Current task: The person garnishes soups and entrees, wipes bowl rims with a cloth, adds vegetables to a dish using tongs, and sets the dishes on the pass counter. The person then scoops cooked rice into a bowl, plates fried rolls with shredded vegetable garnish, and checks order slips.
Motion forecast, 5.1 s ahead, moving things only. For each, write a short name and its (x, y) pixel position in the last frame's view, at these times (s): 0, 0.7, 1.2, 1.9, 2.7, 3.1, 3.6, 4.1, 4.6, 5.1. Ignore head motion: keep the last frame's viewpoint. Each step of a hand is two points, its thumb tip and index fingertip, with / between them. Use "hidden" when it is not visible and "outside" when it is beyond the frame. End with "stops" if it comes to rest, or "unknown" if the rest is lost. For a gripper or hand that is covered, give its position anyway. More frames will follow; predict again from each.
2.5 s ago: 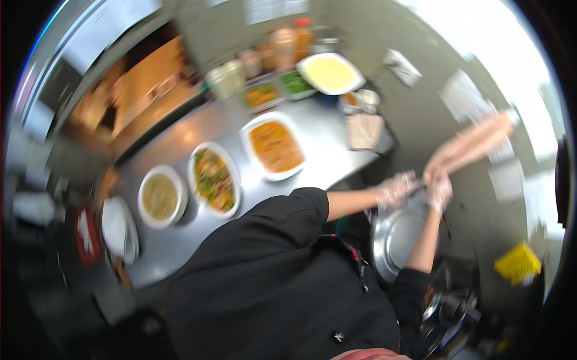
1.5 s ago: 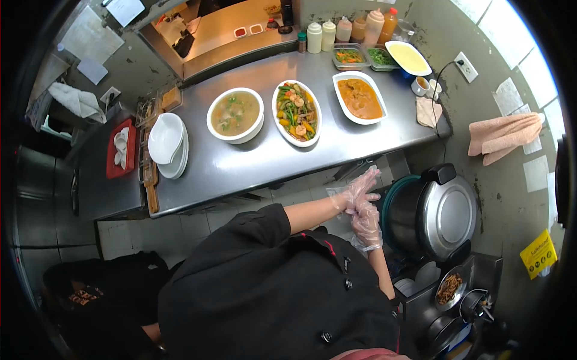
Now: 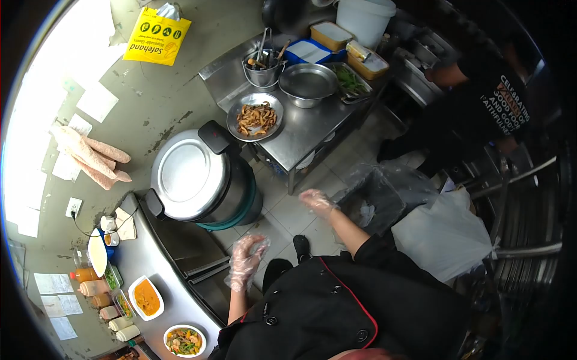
steel vegetable tray: (348, 82) (348, 82) (357, 73) (320, 86) (213, 158) (187, 219) (177, 274) (167, 300) (174, 302) (175, 331)
metal tongs: (262, 44) (262, 44) (262, 44) (262, 44) (242, 56) (229, 64) (167, 272) (149, 299) (111, 294) (121, 298)
bunch of leafy greens: (347, 79) (347, 79) (354, 70) (319, 86) (212, 158) (184, 223) (175, 277) (146, 322) (111, 317) (128, 316)
cooked eggplant piece: hidden hidden hidden hidden hidden hidden hidden hidden (171, 301) (177, 330)
left hand: (266, 249)/(262, 241) (235, 200)/(235, 198) (256, 165)/(256, 164) (299, 97)/(306, 99) (225, 195)/(222, 187) (209, 252)/(204, 241) (203, 297)/(198, 293) (194, 315)/(198, 316) (207, 314)/(207, 312) (201, 337)/(201, 335)
right hand: (300, 200)/(302, 195) (357, 103)/(355, 108) (373, 84)/(374, 87) (362, 84)/(364, 85) (264, 58)/(266, 52) (240, 62)/(239, 57) (173, 258)/(161, 258) (148, 286)/(138, 291) (105, 281)/(103, 285) (118, 291)/(115, 292)

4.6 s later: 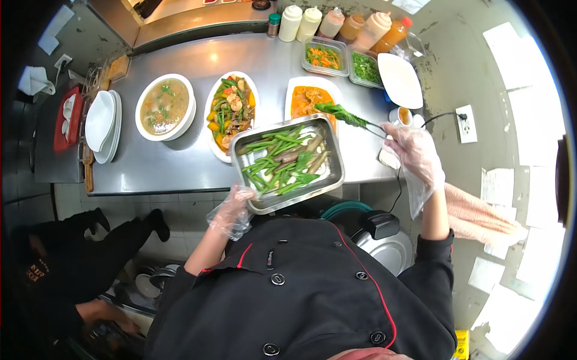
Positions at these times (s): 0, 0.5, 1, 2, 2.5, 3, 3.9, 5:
steel vegetable tray: (287, 163) (251, 170) (268, 161) (279, 151) (270, 155) (267, 158) (279, 153) (283, 153)
metal tongs: (365, 124) (344, 106) (306, 153) (320, 124) (344, 92) (337, 90) (313, 130) (292, 140)
bunch of leafy greens: (341, 113) (317, 115) stops
cooked okra pod: hidden hidden hidden (292, 142) (320, 94) (310, 106) stops
cooked eggplant piece: (290, 155) (252, 164) (275, 149) (285, 140) (272, 144) (270, 145) (282, 140) (283, 145)
left hand: (250, 197)/(251, 198) (226, 213)/(228, 203) (241, 203)/(251, 189) (244, 184)/(249, 180) (244, 191)/(247, 193) (246, 196)/(247, 191) (255, 192)/(256, 191) (256, 190)/(261, 187)
right hand: (388, 145)/(386, 129) (357, 117)/(358, 104) (327, 158)/(317, 136) (340, 114)/(332, 108) (363, 100)/(357, 90) (353, 96)/(351, 85) (349, 127)/(333, 112) (321, 134)/(308, 122)

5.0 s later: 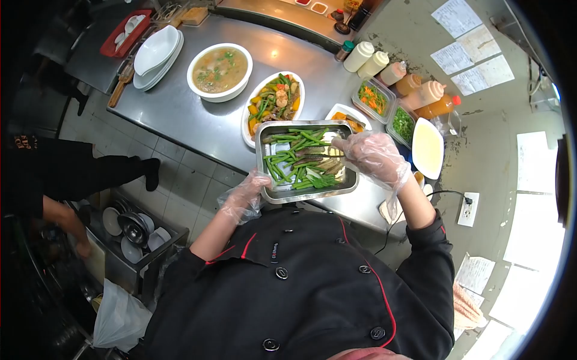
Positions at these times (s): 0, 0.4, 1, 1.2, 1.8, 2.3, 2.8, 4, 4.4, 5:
steel vegetable tray: (307, 160) (304, 160) (297, 162) (295, 161) (303, 161) (306, 161) (288, 163) (304, 164) (308, 163) (311, 164)
metal tongs: (323, 151) (337, 149) (366, 123) (370, 115) (324, 158) (332, 158) (370, 138) (346, 157) (329, 179) (336, 176)
cooked eggplant piece: (314, 151) (315, 149) (354, 127) stops
cooked eggplant piece: hidden (305, 160) (297, 161) (297, 160) (307, 159) (312, 159) (353, 128) (352, 132) hidden hidden
left hand: (266, 181)/(271, 181) (268, 184)/(268, 189) (259, 185)/(260, 193) (259, 183)/(262, 189) (263, 184)/(271, 183) (268, 187)/(269, 190) (251, 191)/(260, 183) (266, 185)/(267, 187) (270, 179)/(271, 188) (271, 184)/(273, 188)
right hand: (349, 157)/(343, 143) (366, 160)/(358, 142) (382, 131)/(379, 122) (383, 131)/(381, 117) (354, 164)/(344, 150) (364, 165)/(355, 151) (388, 153)/(387, 142) (368, 166)/(367, 155) (353, 194)/(352, 183) (359, 183)/(362, 174)

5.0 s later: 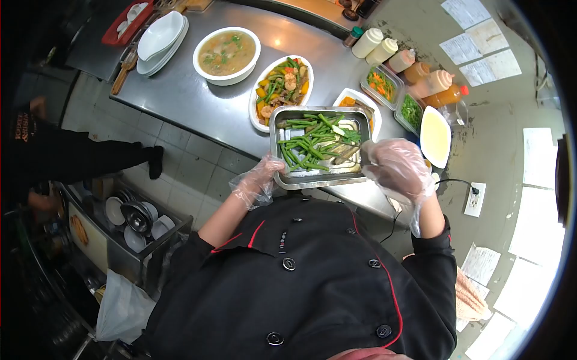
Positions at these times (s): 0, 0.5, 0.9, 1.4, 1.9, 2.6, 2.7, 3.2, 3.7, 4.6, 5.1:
metal tongs: (350, 157) (343, 155) (334, 154) (338, 142) (347, 157) (333, 154) (324, 152) (348, 150) (345, 159) (350, 143) (355, 156)
left hand: (280, 167)/(282, 171) (282, 166)/(283, 171) (287, 165)/(285, 171) (282, 161)/(288, 149) (282, 160)/(285, 171) (288, 164)/(295, 163) (289, 167)/(295, 157) (287, 167)/(289, 150) (286, 164)/(293, 161) (288, 166)/(287, 166) (287, 165)/(288, 166)
right hand: (373, 165)/(376, 156) (360, 170)/(362, 151) (358, 168)/(357, 147) (362, 156)/(356, 138) (369, 169)/(368, 155) (355, 163)/(353, 145) (350, 155)/(349, 147) (372, 160)/(371, 143) (372, 169)/(368, 154) (371, 162)/(369, 134) (380, 173)/(383, 155)

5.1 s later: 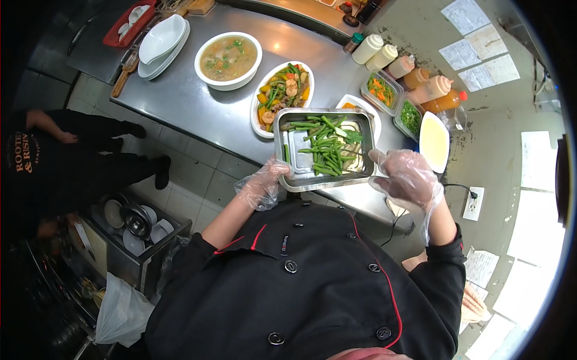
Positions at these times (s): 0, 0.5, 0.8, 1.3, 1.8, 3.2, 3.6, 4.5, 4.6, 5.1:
steel vegetable tray: (325, 149) (324, 148) (324, 149) (324, 150) (324, 147) (307, 155) (278, 153) (296, 148) (300, 147) (307, 153)
metal tongs: (355, 162) (345, 173) (352, 160) (348, 163) (352, 162) (380, 140) (368, 146) (335, 156) (331, 154) (331, 154)
bunch of green beans: hidden hidden hidden (332, 158) (335, 149) (361, 135) (355, 148) hidden hidden hidden
bunch of green beans: hidden hidden hidden hidden hidden (308, 156) (279, 156) (300, 152) (306, 151) (313, 151)
left hand: (288, 171)/(289, 172) (287, 168)/(292, 168) (288, 172)/(294, 160) (286, 173)/(288, 172) (288, 170)/(295, 161) (266, 180)/(270, 178) (237, 186)/(239, 183) (253, 177)/(256, 175) (260, 177)/(263, 173) (267, 175)/(271, 172)
right hand: (380, 179)/(383, 161) (371, 176)/(369, 171) (377, 173)/(378, 156) (377, 172)/(375, 158) (374, 188)/(373, 159) (399, 154)/(401, 141) (383, 144)/(382, 143) (363, 165)/(361, 146) (355, 163)/(349, 143) (351, 163)/(349, 146)

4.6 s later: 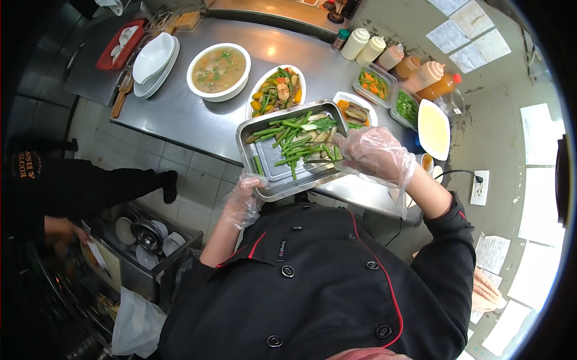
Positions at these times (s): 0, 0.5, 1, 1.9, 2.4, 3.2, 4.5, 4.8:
steel vegetable tray: (294, 149) (304, 154) (307, 152) (280, 153) (269, 147) (273, 135) (272, 136) (277, 134)
metal tongs: (323, 152) (322, 152) (326, 156) (362, 139) (363, 143) (359, 151) (368, 147) (364, 151)
bunch of green beans: (300, 152) (310, 151) (313, 150) (342, 137) (344, 143) stops
left hand: (257, 182)/(260, 178) (267, 180)/(271, 177) (273, 179)/(278, 168) (247, 185)/(249, 178) (237, 183)/(241, 181) (238, 169)/(243, 168) stops
right hand: (348, 159)/(340, 140) (343, 159)/(340, 143) (344, 159)/(348, 151) (383, 153)/(386, 143) (376, 153)/(381, 149) (376, 153)/(376, 153) (382, 155)/(384, 153) (378, 155)/(379, 155)

